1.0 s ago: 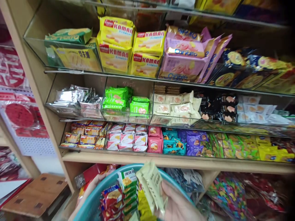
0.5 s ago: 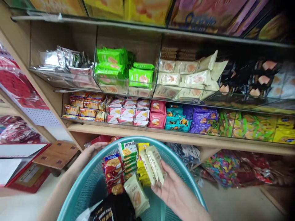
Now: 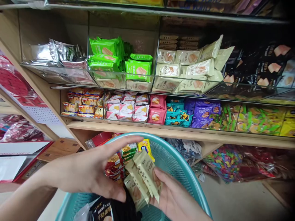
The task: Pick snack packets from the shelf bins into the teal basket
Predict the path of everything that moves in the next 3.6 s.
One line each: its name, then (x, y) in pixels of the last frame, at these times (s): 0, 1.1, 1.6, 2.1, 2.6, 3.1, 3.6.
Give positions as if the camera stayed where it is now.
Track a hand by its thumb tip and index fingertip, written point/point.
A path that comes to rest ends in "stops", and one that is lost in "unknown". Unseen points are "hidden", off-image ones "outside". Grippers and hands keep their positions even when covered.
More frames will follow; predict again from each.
bunch of cream wafer packets: (144, 176) (142, 197) (140, 200) (141, 197) (141, 201) (140, 203) (138, 200)
left hand: (120, 192)/(139, 138) (135, 203)/(146, 182) (135, 204)/(149, 185) (135, 198)/(147, 185) (142, 194)/(144, 188) (143, 191)/(146, 187) (138, 191)/(143, 183)
right hand: (154, 170)/(147, 169) (145, 189)/(139, 176) (143, 192)/(142, 185) (164, 163)/(157, 161) (160, 171)/(158, 168) (150, 182)/(148, 178) (150, 184)/(144, 180)

